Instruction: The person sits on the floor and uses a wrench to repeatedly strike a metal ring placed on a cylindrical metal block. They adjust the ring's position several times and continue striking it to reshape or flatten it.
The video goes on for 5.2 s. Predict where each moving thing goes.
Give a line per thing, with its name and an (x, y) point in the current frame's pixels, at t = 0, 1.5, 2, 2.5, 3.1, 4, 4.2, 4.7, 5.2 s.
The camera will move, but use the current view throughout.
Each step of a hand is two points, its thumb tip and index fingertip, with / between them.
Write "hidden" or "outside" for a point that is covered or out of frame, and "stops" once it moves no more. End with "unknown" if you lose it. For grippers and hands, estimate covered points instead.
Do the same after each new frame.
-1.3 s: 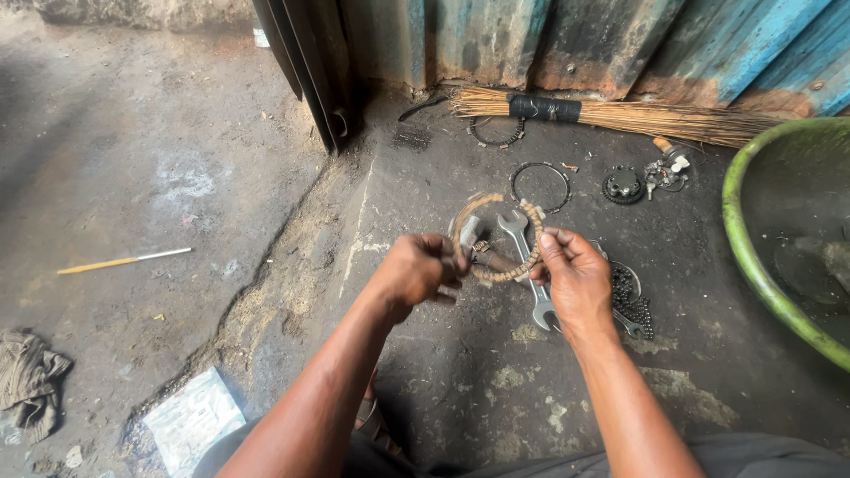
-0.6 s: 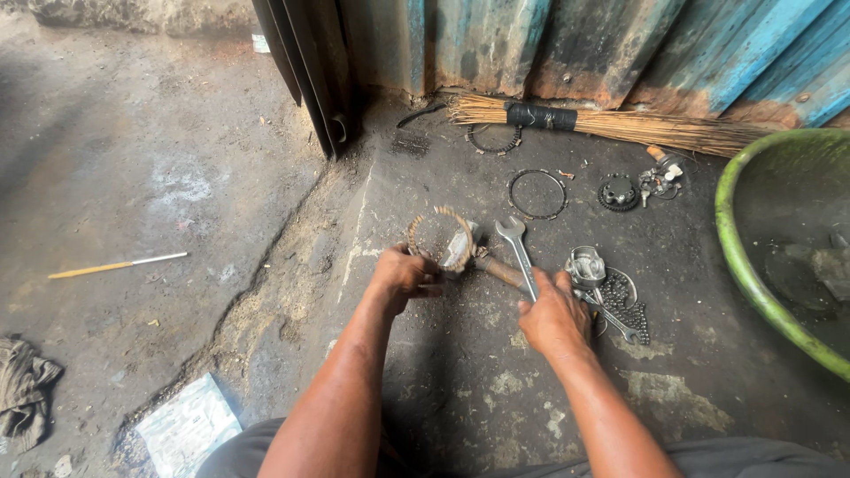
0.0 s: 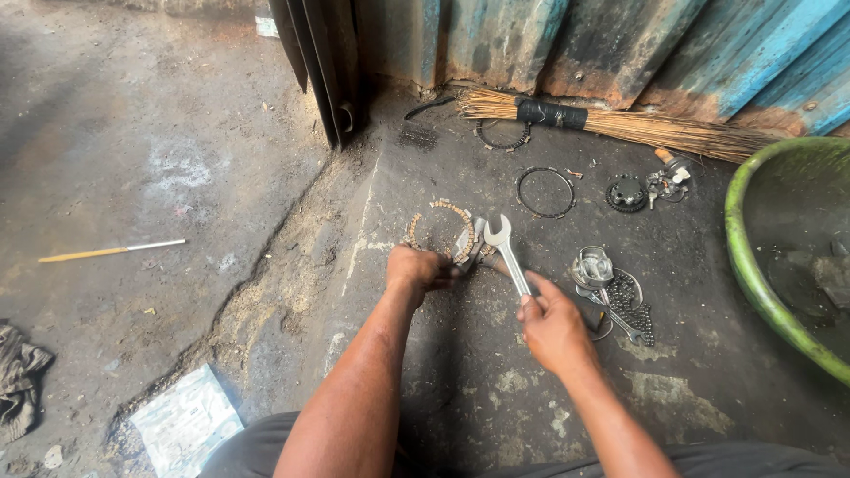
large silver open-end wrench: (517, 274) (508, 267) (527, 240) (511, 278) (520, 239) (513, 270) (524, 239) (506, 271) (511, 282)
left hand: (447, 257)/(447, 261) (452, 259)/(444, 260) (448, 255)/(438, 258) (446, 252)/(420, 244) (451, 255)/(449, 262) (440, 255)/(432, 250) stops
right hand: (525, 303)/(531, 273) (521, 294)/(520, 261) (534, 271)/(543, 236) (516, 295)/(515, 262) (528, 281)/(534, 246) (521, 289)/(524, 256) (529, 266)/(533, 230) (520, 297)/(517, 267) (513, 297)/(512, 273)

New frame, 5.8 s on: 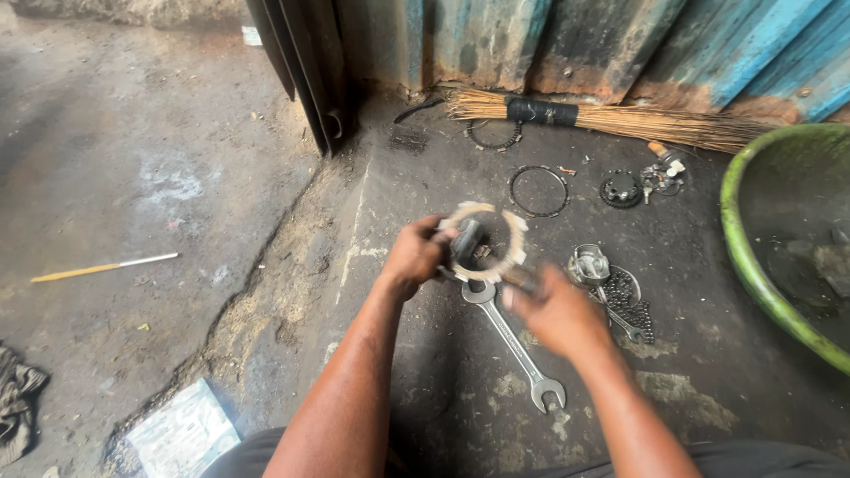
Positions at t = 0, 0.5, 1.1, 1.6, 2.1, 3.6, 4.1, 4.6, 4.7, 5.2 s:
tan segmented clutch plate ring: (482, 243) (501, 241) (456, 235) (445, 267) (449, 263) (467, 266) stops
large silver open-end wrench: (513, 344) (513, 344) (513, 340) (512, 343) (508, 336) (538, 285) (508, 253) (504, 276) (511, 256) (502, 270)
left hand: (453, 230)/(455, 216) (475, 234)/(461, 202) (424, 224)/(429, 221) (424, 249)/(429, 237) (422, 246)/(414, 236) (439, 248)/(436, 256) stops
right hand: (508, 301)/(541, 273) (528, 269)/(526, 272) (506, 356)/(522, 310) (526, 372)/(523, 321) (520, 358)/(524, 329) (539, 302)/(528, 293) (516, 283)/(520, 240) (524, 302)/(524, 263) (524, 289)/(528, 247) (513, 292)/(519, 254)

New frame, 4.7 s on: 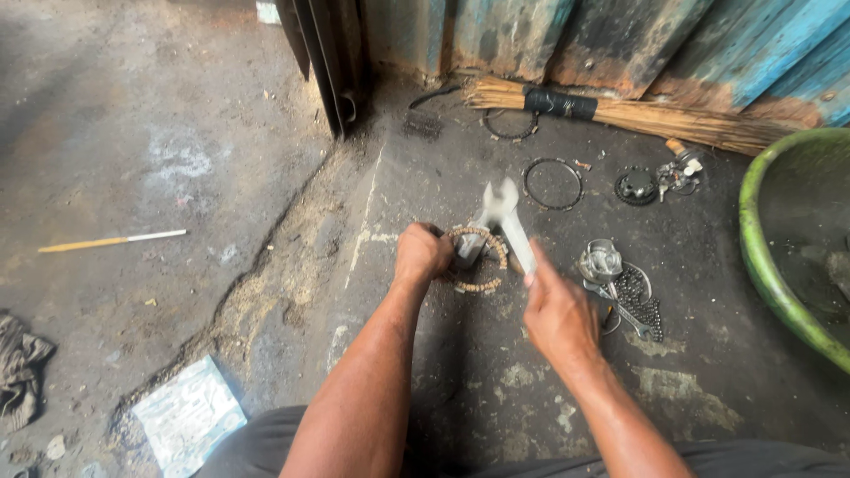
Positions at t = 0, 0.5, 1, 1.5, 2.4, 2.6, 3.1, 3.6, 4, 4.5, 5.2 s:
large silver open-end wrench: (522, 248) (512, 262) (524, 245) (513, 267) (509, 262) (521, 243) (508, 269) (517, 245) (523, 251) (520, 256) (528, 243)
right hand: (532, 282)/(538, 241) (521, 285)/(529, 247) (522, 267)/(532, 226) (526, 289)/(529, 253) (518, 283)/(526, 246) (524, 272)/(531, 231) (519, 293)/(527, 258) (522, 278)/(533, 242) (522, 289)/(524, 244) (522, 277)/(527, 241) (533, 278)/(542, 246)

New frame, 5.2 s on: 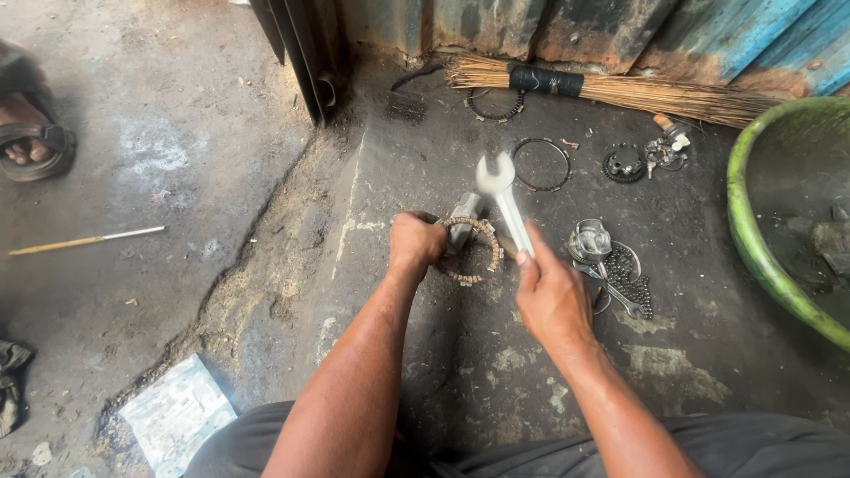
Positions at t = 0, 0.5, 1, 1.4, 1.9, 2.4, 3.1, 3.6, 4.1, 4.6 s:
large silver open-end wrench: (517, 226) (496, 237) (497, 237) (509, 213) (494, 250) (510, 213) (508, 217) (497, 238) (499, 239) (509, 226)
right hand: (523, 261)/(531, 228) (507, 263)/(512, 228) (510, 265)/(516, 220) (511, 248)/(520, 204) (504, 265)/(504, 222) (514, 249)/(523, 201) (517, 262)/(524, 219) (512, 265)/(515, 222) (508, 265)/(511, 227) (515, 259)/(522, 220)

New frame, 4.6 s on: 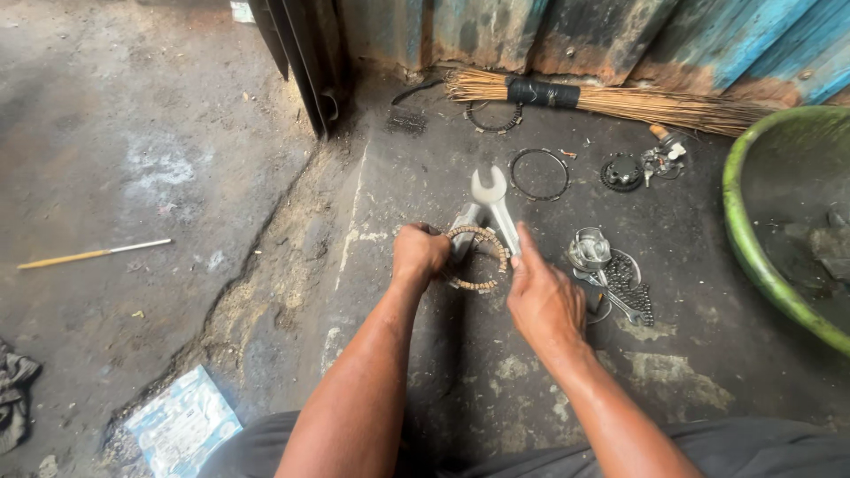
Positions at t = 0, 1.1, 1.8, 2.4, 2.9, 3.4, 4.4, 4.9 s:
tan segmented clutch plate ring: (474, 258) (476, 262) (476, 261) (476, 261) (475, 259) (444, 220) (480, 233) (505, 214)
large silver open-end wrench: (510, 235) (511, 224) (498, 241) (509, 233) (502, 242) (520, 263) (535, 357) (535, 357)
left hand: (440, 242)/(440, 240) (447, 242)/(443, 233) (448, 244)/(443, 238) (449, 241)/(443, 236) (451, 237)/(442, 236) (421, 203)/(420, 205) (438, 204)/(460, 226) (460, 224)/(482, 214)
right hand: (516, 268)/(522, 228) (519, 271)/(526, 227) (509, 275)/(512, 234) (513, 274)/(522, 229) (507, 277)/(514, 235) (529, 286)/(531, 266) (529, 240)/(511, 229) (549, 228)/(548, 203)

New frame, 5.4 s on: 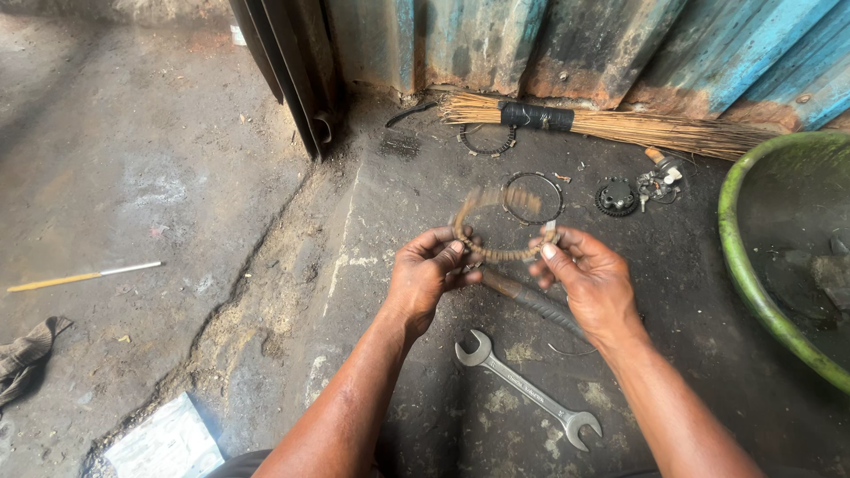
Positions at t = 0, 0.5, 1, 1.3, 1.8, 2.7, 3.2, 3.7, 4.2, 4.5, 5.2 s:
tan segmented clutch plate ring: (505, 226) (483, 251) (484, 249) (493, 242) (445, 263) (451, 276) stops
large silver open-end wrench: (527, 389) (527, 389) (527, 389) (527, 389) (527, 389) (516, 278) (504, 263) (503, 247) (494, 275) stops
left hand: (458, 245)/(468, 234) (451, 246)/(461, 200) (451, 243)/(458, 197) (461, 235)/(467, 210) (417, 247)/(410, 248) (416, 270)/(422, 245) stops
right hand: (545, 256)/(539, 240) (538, 267)/(529, 260) (527, 271)/(543, 219) (535, 258)/(538, 230) (535, 407)/(545, 369) (526, 295)/(526, 265) (521, 277)/(519, 244) (509, 267)/(510, 225) (507, 289)/(502, 250) (509, 287)/(503, 244) (507, 284)/(497, 243)

